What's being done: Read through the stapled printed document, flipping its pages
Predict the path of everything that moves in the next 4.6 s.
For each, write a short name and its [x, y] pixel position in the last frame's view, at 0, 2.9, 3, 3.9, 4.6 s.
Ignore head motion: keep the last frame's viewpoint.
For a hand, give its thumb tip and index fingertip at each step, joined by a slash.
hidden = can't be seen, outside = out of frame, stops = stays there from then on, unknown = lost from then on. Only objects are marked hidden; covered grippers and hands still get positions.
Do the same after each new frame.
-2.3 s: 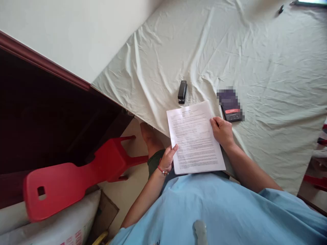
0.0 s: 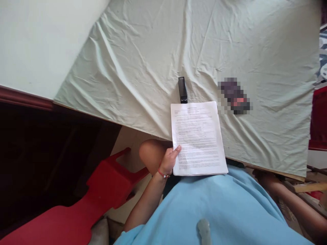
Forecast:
stapled printed document: [198, 139] [188, 140] [188, 141] [190, 141] [198, 140]
left hand: [183, 146]/[188, 148] [171, 150]/[178, 150] [171, 150]/[178, 150] [176, 151]/[182, 151] [184, 152]/[189, 152]

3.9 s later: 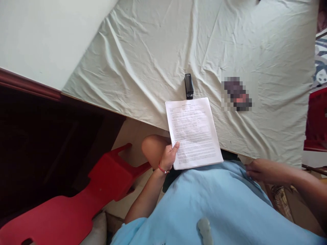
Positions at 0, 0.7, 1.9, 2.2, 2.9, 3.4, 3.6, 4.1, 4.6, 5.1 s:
stapled printed document: [193, 134] [201, 134] [200, 135] [203, 135] [205, 136] [205, 136] [203, 137] [208, 137] [214, 134] [214, 130]
left hand: [180, 142]/[185, 144] [188, 144]/[192, 146] [187, 145]/[189, 146] [189, 145]/[192, 147] [190, 145]/[193, 145] [190, 145]/[195, 147] [189, 147]/[193, 149] [193, 146]/[196, 148] [196, 144]/[199, 146] [189, 130]/[189, 128]

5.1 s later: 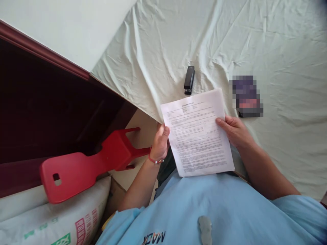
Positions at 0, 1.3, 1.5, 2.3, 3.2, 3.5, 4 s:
stapled printed document: [198, 133] [201, 129] [201, 127] [203, 125] [196, 135] [187, 133] [193, 115]
left hand: [168, 127]/[175, 124] [180, 101]/[181, 106] [181, 99]/[180, 105] [181, 95]/[180, 104] [176, 105]/[175, 113] [160, 110]/[162, 119] [165, 112]/[172, 116]
right hand: [215, 120]/[210, 121] [221, 108]/[218, 114] [221, 107]/[221, 115] [203, 94]/[193, 82] [203, 100]/[199, 86] [214, 110]/[219, 101] [215, 108]/[213, 112]

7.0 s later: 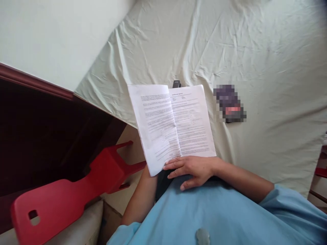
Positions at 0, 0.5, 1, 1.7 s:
stapled printed document: [181, 127] [181, 124] [181, 119] [180, 121]
right hand: [182, 193]/[168, 182] [190, 139]/[183, 133] [202, 122]/[206, 127] [204, 121]/[208, 126]

